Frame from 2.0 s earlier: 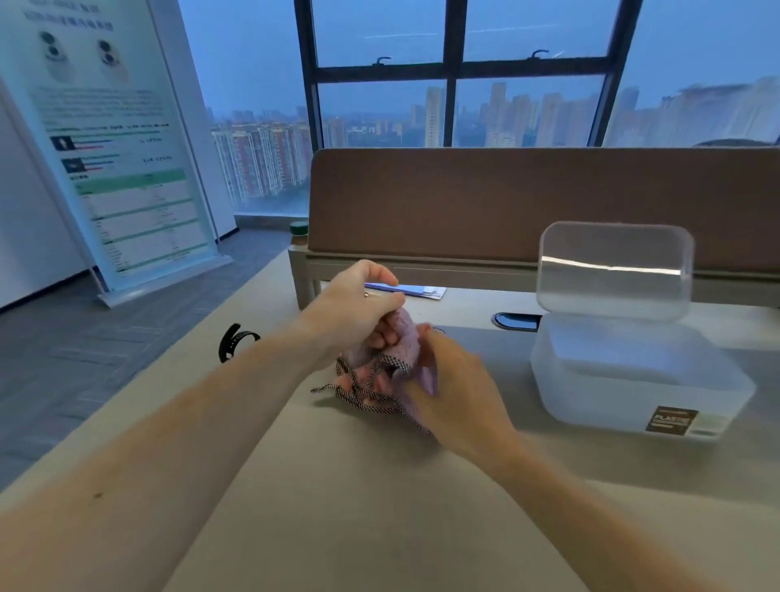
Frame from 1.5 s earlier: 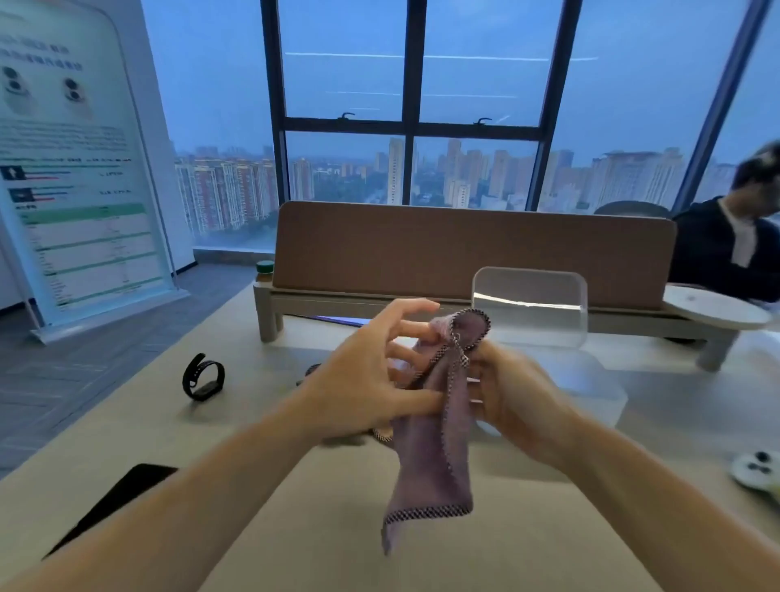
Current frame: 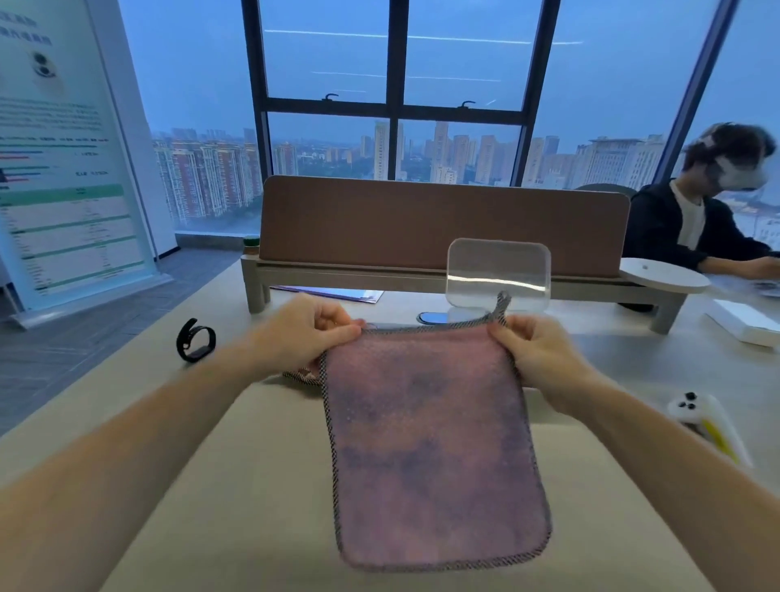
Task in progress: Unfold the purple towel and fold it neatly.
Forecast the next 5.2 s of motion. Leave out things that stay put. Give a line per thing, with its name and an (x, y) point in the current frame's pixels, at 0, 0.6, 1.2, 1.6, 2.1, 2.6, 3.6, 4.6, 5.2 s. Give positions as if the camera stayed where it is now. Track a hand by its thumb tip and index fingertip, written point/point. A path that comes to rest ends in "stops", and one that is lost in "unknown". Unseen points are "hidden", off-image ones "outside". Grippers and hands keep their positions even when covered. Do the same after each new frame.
purple towel: (433, 446) (413, 490) (415, 479) (418, 479) (418, 436) (413, 432) (449, 430) (464, 431) (446, 425)
pink towel: (319, 349) (319, 349) (319, 349) (319, 349) (319, 349) (319, 349) (319, 349) (319, 349) (326, 332)
left hand: (359, 333)/(355, 343) (404, 446)/(384, 395) (353, 546)/(354, 547) (322, 528)/(343, 516) (358, 410)/(353, 417) (357, 404)/(346, 394) (466, 379)/(457, 373) (459, 427)/(461, 391) (350, 379)/(348, 349)
right hand: (487, 322)/(477, 340) (425, 444)/(425, 400) (490, 558)/(489, 548) (516, 516)/(499, 512) (473, 408)/(470, 413) (462, 396)/(467, 385) (440, 405)/(449, 394) (465, 409)/(465, 376) (447, 424)/(452, 382)

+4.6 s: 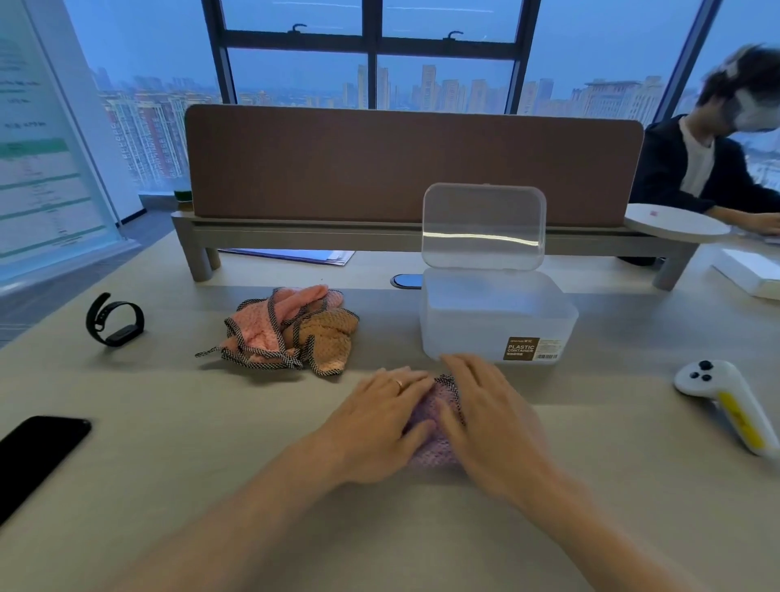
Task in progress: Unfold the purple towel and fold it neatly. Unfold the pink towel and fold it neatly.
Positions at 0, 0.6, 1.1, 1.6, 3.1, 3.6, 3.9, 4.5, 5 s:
purple towel: (435, 425) (411, 416) (502, 433) stops
pink towel: (266, 322) (269, 306) (267, 319) (314, 352) (312, 437) (347, 438) (344, 477) (339, 505) (348, 488)
left hand: (431, 417)/(434, 371) (301, 360)/(299, 323) (253, 306)/(251, 314) (329, 230)/(321, 253) (377, 307)/(350, 325) (173, 394)/(172, 410) (233, 334)/(242, 363) outside/(243, 547) (219, 548)/(241, 541)
right hand: (436, 398)/(439, 355) (413, 419)/(425, 361) (412, 409)/(428, 350) (296, 297)/(316, 222) (327, 365)/(331, 305) (525, 306)/(503, 333) (480, 312)/(474, 323) (393, 566)/(398, 531) (482, 556)/(440, 551)

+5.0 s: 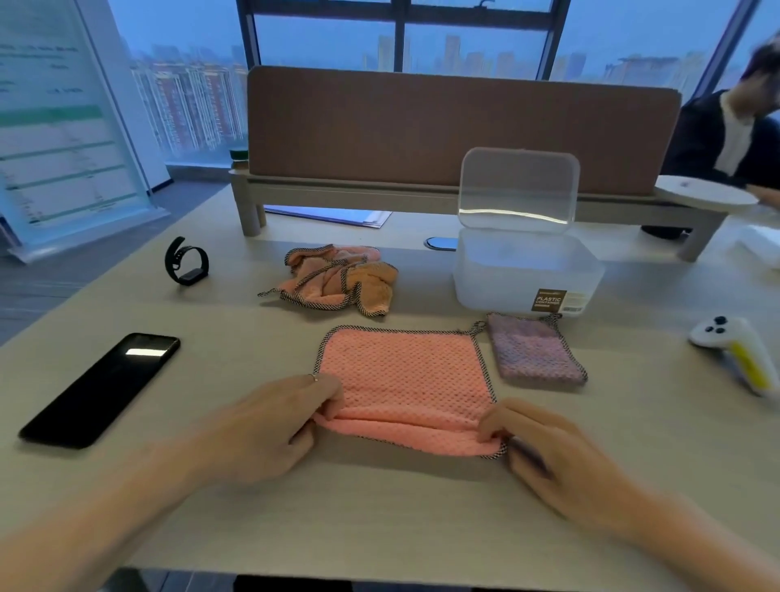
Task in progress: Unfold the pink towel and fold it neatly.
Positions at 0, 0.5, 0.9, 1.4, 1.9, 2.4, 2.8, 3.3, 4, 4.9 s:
pink towel: (406, 391) (409, 350) (409, 362) (399, 359) (392, 357) (387, 355) (387, 355) (380, 348) (448, 356) (440, 350)
left hand: (304, 427)/(324, 421) (341, 313)/(339, 316) (341, 318)/(340, 327) (353, 327)/(345, 323) (356, 313)/(346, 335) (356, 315)/(346, 293) (355, 346)/(342, 311) (362, 316)/(348, 313) (478, 315)/(460, 326) (422, 335)/(399, 330)
right hand: (516, 448)/(482, 439) (483, 309)/(488, 330) (474, 332)/(476, 335) (418, 340)/(426, 302) (386, 373)/(395, 316) (399, 361)/(408, 316) (405, 364)/(418, 315) (383, 375)/(398, 323) (465, 351)/(481, 352) (456, 348)/(457, 304)

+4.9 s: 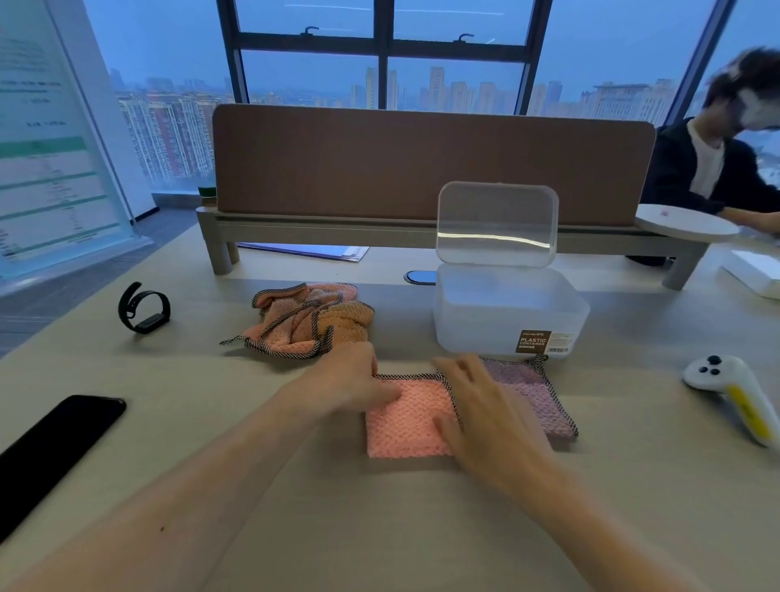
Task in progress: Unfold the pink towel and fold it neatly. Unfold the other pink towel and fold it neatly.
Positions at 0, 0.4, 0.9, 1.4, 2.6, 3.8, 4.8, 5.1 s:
pink towel: (409, 416) (433, 376) (536, 376) (546, 389) (502, 406) stops
salmon-pink towel with dark stain: (288, 320) (288, 320) (288, 320) (288, 320) (261, 266) (305, 353) (330, 378) (336, 417)
left hand: (396, 388)/(372, 381) (427, 344)/(429, 336) (496, 357)/(470, 340) (502, 358)/(491, 324) (287, 153)/(307, 168) (315, 184)/(347, 180) (248, 291)/(252, 313) (256, 261)/(255, 275)
right hand: (431, 406)/(432, 355) (441, 367)/(473, 333) (539, 361)/(538, 370) (537, 362)/(554, 341) (352, 233)/(378, 178) (386, 299)/(397, 254) (445, 273)/(441, 279) (444, 253)/(437, 262)

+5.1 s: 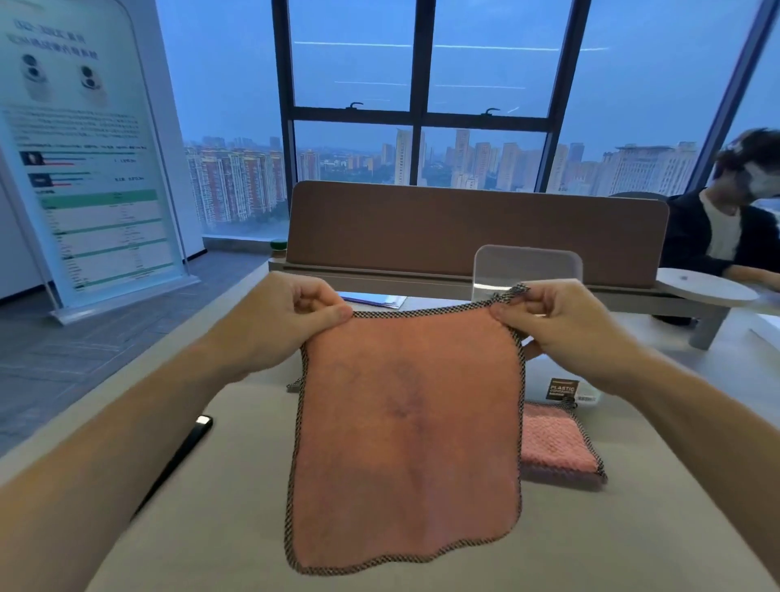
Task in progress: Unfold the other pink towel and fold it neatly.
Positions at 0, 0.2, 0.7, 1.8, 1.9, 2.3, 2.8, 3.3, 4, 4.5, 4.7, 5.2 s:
salmon-pink towel with dark stain: (408, 433) (409, 455) (402, 480) (408, 473) (409, 470) (403, 435) (404, 435) (394, 435) (426, 438) (450, 448) (449, 440) (447, 438)
left hand: (352, 311)/(351, 321) (361, 355)/(358, 361) (396, 453)/(385, 400) (334, 525)/(345, 513) (343, 521)/(344, 526) (342, 394)/(340, 401) (351, 394)/(345, 399) (366, 403)/(347, 407) (387, 371)/(395, 365) (475, 412)/(457, 399) (444, 383)/(440, 380) (434, 405)/(434, 402)
right hand: (492, 311)/(486, 317) (466, 356)/(467, 362) (415, 452)/(429, 402) (492, 496)/(485, 509) (490, 475)/(480, 489) (472, 395)/(468, 404) (468, 407)/(468, 402) (383, 448)/(400, 405) (463, 381)/(454, 375) (474, 415)/(485, 421) (456, 437)/(472, 424) (467, 450)/(473, 440)

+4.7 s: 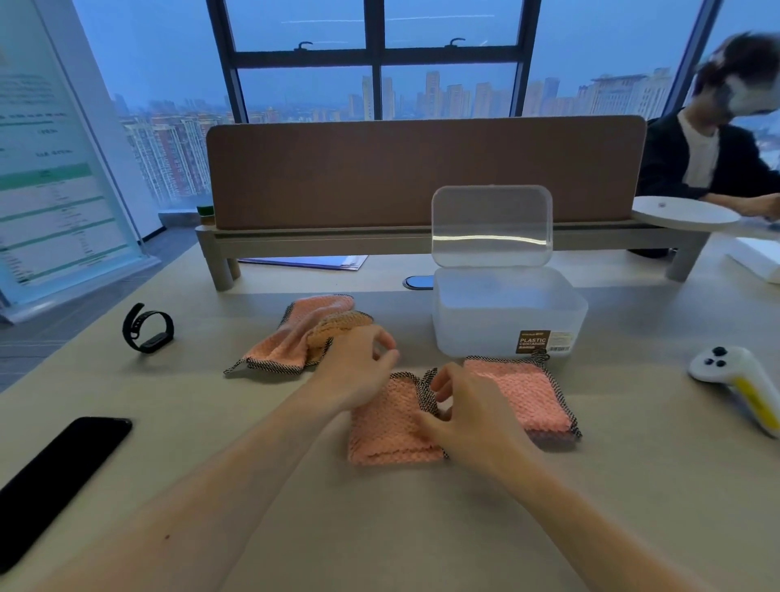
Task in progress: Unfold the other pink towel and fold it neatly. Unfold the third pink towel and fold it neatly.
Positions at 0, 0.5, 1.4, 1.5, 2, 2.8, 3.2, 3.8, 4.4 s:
salmon-pink towel with dark stain: (394, 422) (389, 421) (395, 401) (410, 376) (527, 373) (541, 382) (549, 381) (485, 389) (485, 389)
light pink towel: (290, 333) (290, 333) (290, 333) (290, 333) (290, 333) (290, 333) (290, 333) (297, 323) (254, 337)
left hand: (398, 350)/(395, 347) (388, 377)/(388, 373) (419, 380)/(409, 380) (429, 352)/(426, 349) (478, 332)/(464, 322) (492, 355)/(478, 350) (538, 402)/(510, 351) (273, 354)/(262, 341) (300, 270)/(303, 271)
right hand: (411, 412)/(430, 394) (426, 424)/(432, 412) (431, 405)/(448, 354) (437, 368)/(463, 326) (528, 353)/(540, 335) (544, 365)/(556, 345) (549, 360)/(549, 339) (496, 373)/(488, 333) (315, 320)/(329, 289)

